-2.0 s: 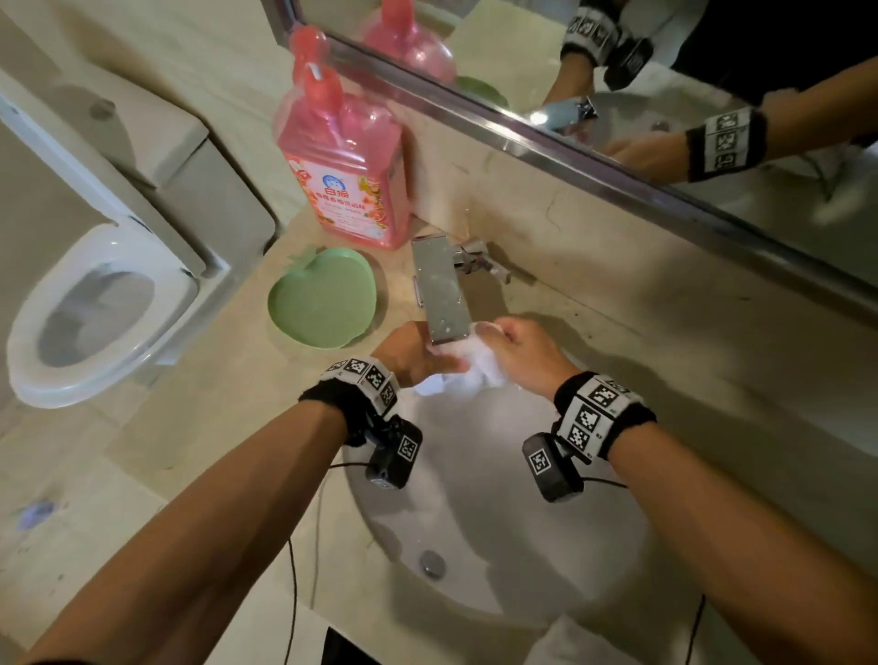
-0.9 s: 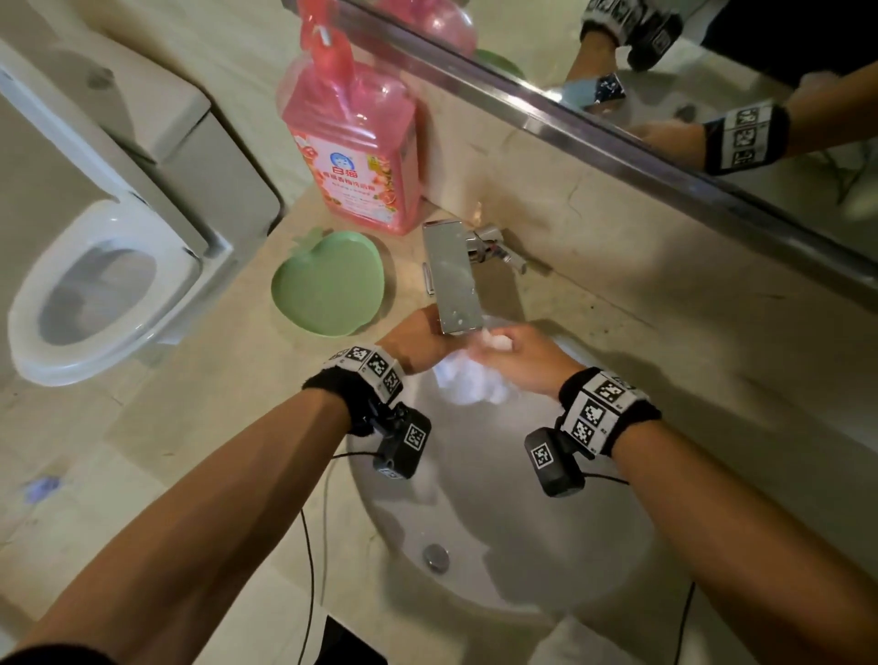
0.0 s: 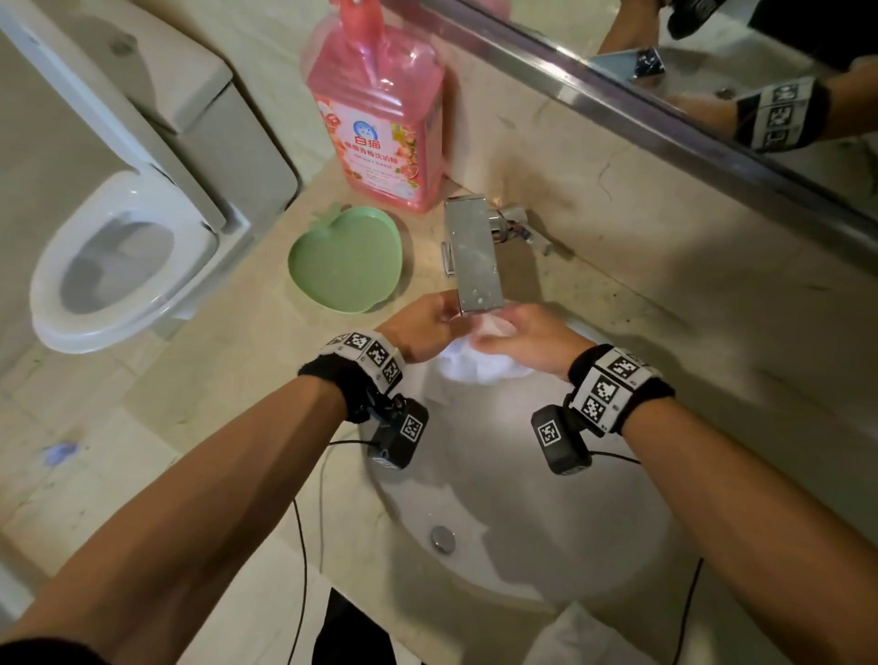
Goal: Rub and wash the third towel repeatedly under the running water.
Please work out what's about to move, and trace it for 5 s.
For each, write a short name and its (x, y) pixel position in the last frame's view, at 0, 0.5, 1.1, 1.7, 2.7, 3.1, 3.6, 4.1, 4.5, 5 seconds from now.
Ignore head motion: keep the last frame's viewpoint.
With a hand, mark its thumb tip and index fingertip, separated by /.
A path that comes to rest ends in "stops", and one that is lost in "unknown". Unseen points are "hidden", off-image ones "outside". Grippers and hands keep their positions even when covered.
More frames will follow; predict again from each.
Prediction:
white towel with red flower emblem: (480, 354) (492, 346) (486, 345) (494, 344) (480, 346) (491, 345) (476, 341) (502, 340) (480, 333) (438, 348)
left hand: (479, 318)/(491, 306) (489, 313)/(494, 306) (479, 318)/(487, 312) (477, 314)/(485, 303) (468, 331)/(476, 306) (471, 314)/(478, 322) (442, 341)/(454, 318) (467, 322)/(475, 311) (418, 296)/(432, 306) (385, 297)/(392, 321)
right hand: (471, 337)/(471, 330) (493, 331)/(503, 306) (486, 337)/(500, 296) (505, 340)/(516, 318) (484, 314)/(473, 308) (504, 309)/(497, 300) (488, 295)/(481, 295) (503, 310)/(503, 311) (488, 312)/(484, 308) (486, 316)/(498, 332)

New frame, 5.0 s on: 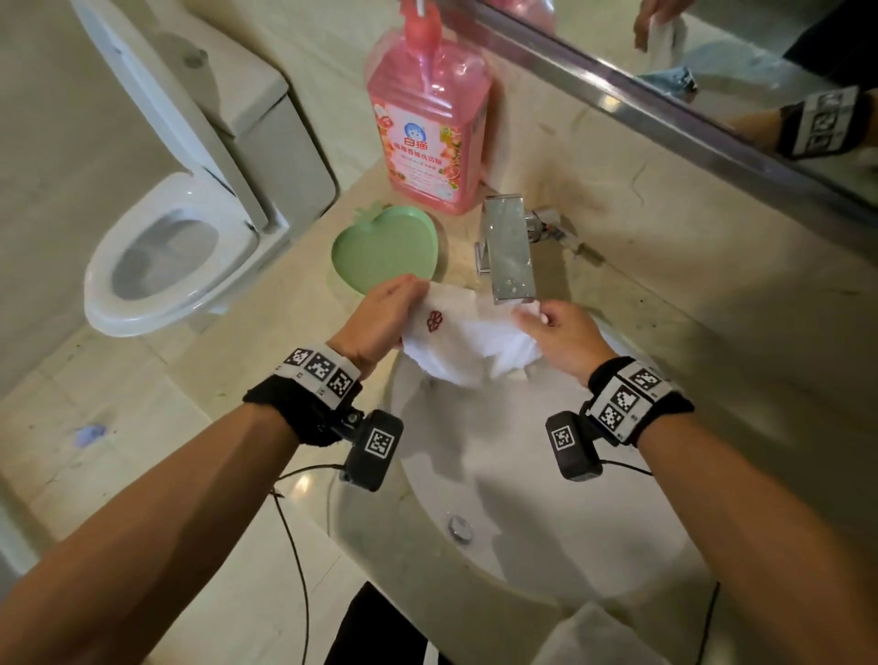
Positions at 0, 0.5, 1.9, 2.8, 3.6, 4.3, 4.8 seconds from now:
white towel with red flower emblem: (469, 336) (496, 351) (507, 342) (543, 339) (455, 333) (533, 336) (499, 344)
left hand: (425, 281)/(430, 303) (437, 281)/(448, 301) (472, 320)/(475, 311) (515, 305)/(526, 309) (437, 288)/(438, 305) (513, 304)/(516, 292) (464, 338)/(477, 312)
right hand: (516, 310)/(526, 328) (574, 350)/(563, 345) (556, 325)/(519, 304) (594, 318)/(581, 320) (496, 305)/(484, 298) (563, 332)/(564, 308) (514, 364)/(510, 327)

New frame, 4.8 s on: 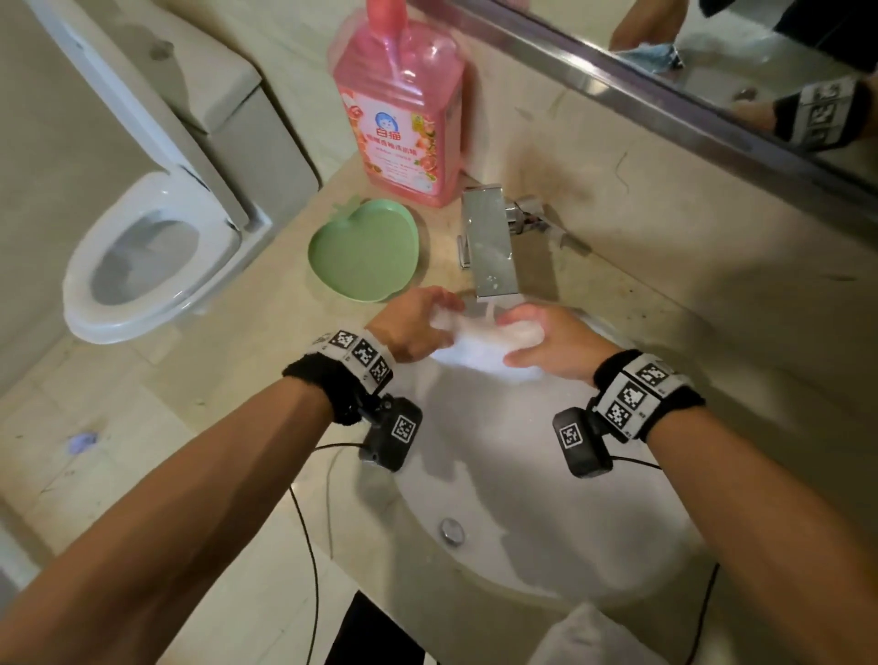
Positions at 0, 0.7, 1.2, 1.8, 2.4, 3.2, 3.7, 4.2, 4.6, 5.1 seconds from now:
white towel with red flower emblem: (484, 341) (524, 331) (471, 324) (488, 328) (496, 329) (518, 328) (500, 332) (501, 322) (481, 333) (475, 342)
left hand: (448, 337)/(461, 308) (477, 301)/(479, 292) (436, 320)/(442, 293) (464, 303)/(454, 305) (484, 303)/(483, 301) (492, 330)/(492, 305) (482, 330)/(468, 315) (499, 325)/(484, 309) (477, 348)/(467, 329) (477, 357)/(469, 309)
right hand: (501, 361)/(496, 323) (552, 313)/(563, 293) (498, 334)/(497, 300) (516, 315)/(531, 328) (479, 337)/(504, 288) (524, 338)/(545, 320) (484, 361)/(494, 329) (504, 338)/(517, 323) (490, 341)/(470, 327) (494, 343)/(469, 323)

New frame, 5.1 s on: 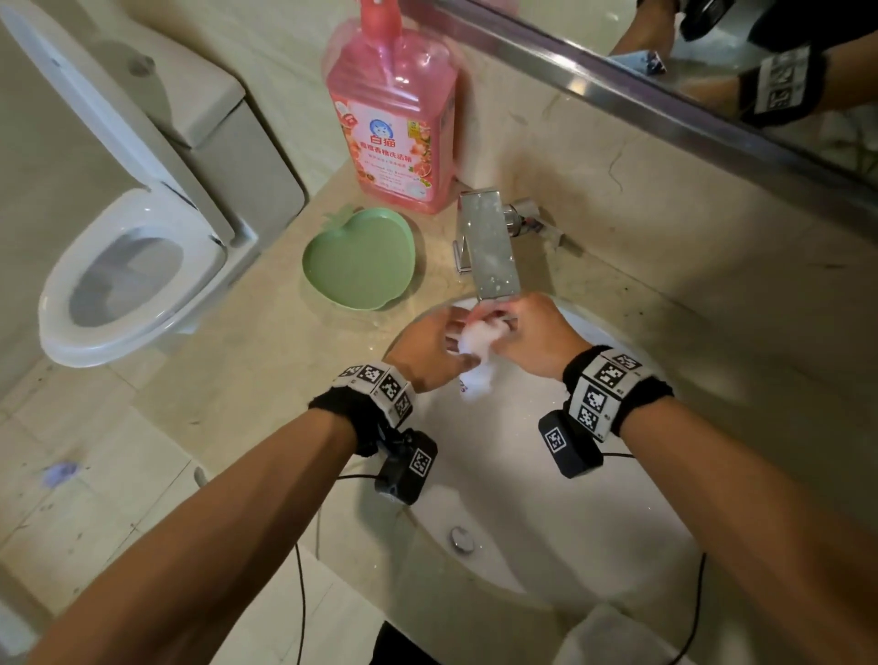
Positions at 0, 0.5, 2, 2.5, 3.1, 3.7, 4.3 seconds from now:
white towel with red flower emblem: (479, 347) (486, 339) (517, 333) (504, 334) (506, 323) (475, 333) (506, 335)
left hand: (481, 362)/(471, 314) (483, 332)/(466, 314) (488, 334)/(497, 314) (492, 336)/(479, 322) (500, 334)/(481, 312) (472, 351)/(474, 314) (487, 311)/(479, 292)
right hand: (498, 347)/(472, 328) (501, 338)/(506, 330) (522, 345)/(536, 327) (493, 361)/(498, 342) (495, 336)/(503, 321) (483, 347)/(485, 334) (521, 336)/(543, 330)

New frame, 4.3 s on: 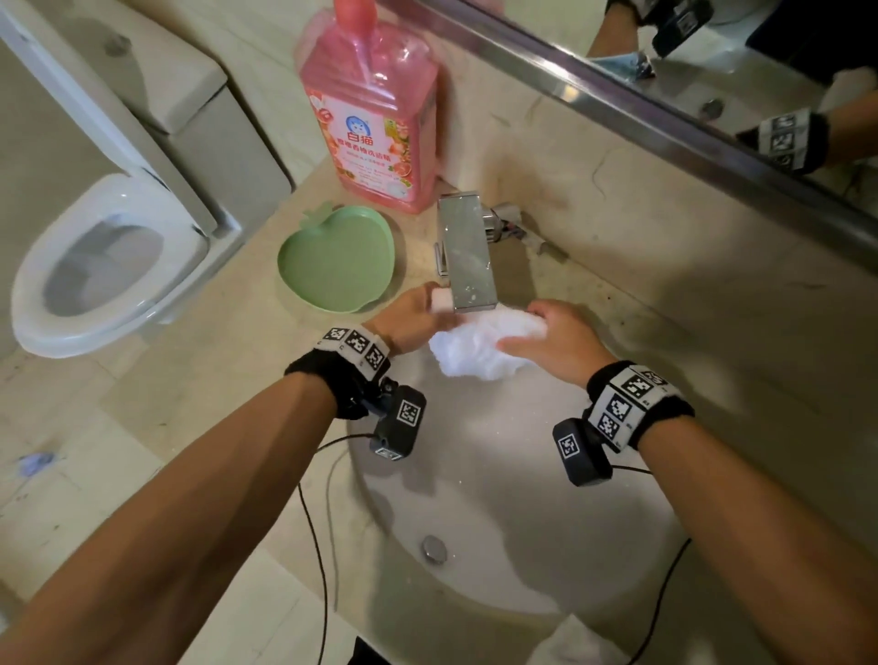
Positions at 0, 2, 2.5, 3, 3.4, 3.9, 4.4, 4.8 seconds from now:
white towel with red flower emblem: (483, 341) (488, 339) (460, 341) (464, 331) (487, 349) (445, 345) (445, 356) (470, 355)
left hand: (464, 317)/(457, 296) (478, 343)/(472, 330) (454, 353)/(456, 322) (464, 353)/(445, 325) (486, 331)/(471, 300) (428, 310)/(438, 301) (407, 354)/(420, 336) (460, 376)/(449, 344)
right hand: (498, 343)/(521, 338) (488, 356)/(496, 345) (454, 351)/(437, 331) (478, 351)/(472, 322) (505, 346)/(525, 330) (465, 358)/(466, 331) (488, 339)/(462, 331) (511, 337)/(478, 331)

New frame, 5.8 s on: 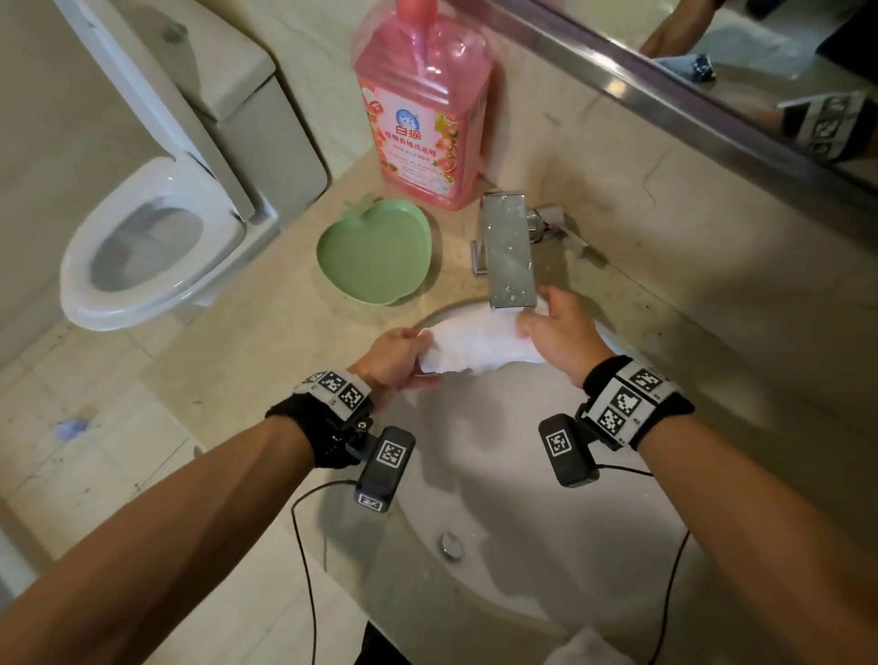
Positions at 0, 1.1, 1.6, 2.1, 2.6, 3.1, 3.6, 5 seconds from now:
white towel with red flower emblem: (477, 339) (510, 348) (506, 331) (517, 342) (487, 339) (499, 348) (509, 348) (512, 345)
left hand: (431, 335)/(433, 340) (475, 339)/(485, 310) (497, 340)/(484, 310) (513, 341)/(499, 328) (470, 343)/(483, 300) (488, 326)/(475, 319) (478, 338)/(471, 292) (498, 363)/(492, 327)
right hand: (519, 323)/(506, 304) (508, 373)/(513, 337) (494, 359)/(499, 317) (514, 352)/(511, 345) (487, 329)/(485, 324) (498, 335)/(505, 323) (544, 355)/(536, 321) (546, 362)/(530, 349)

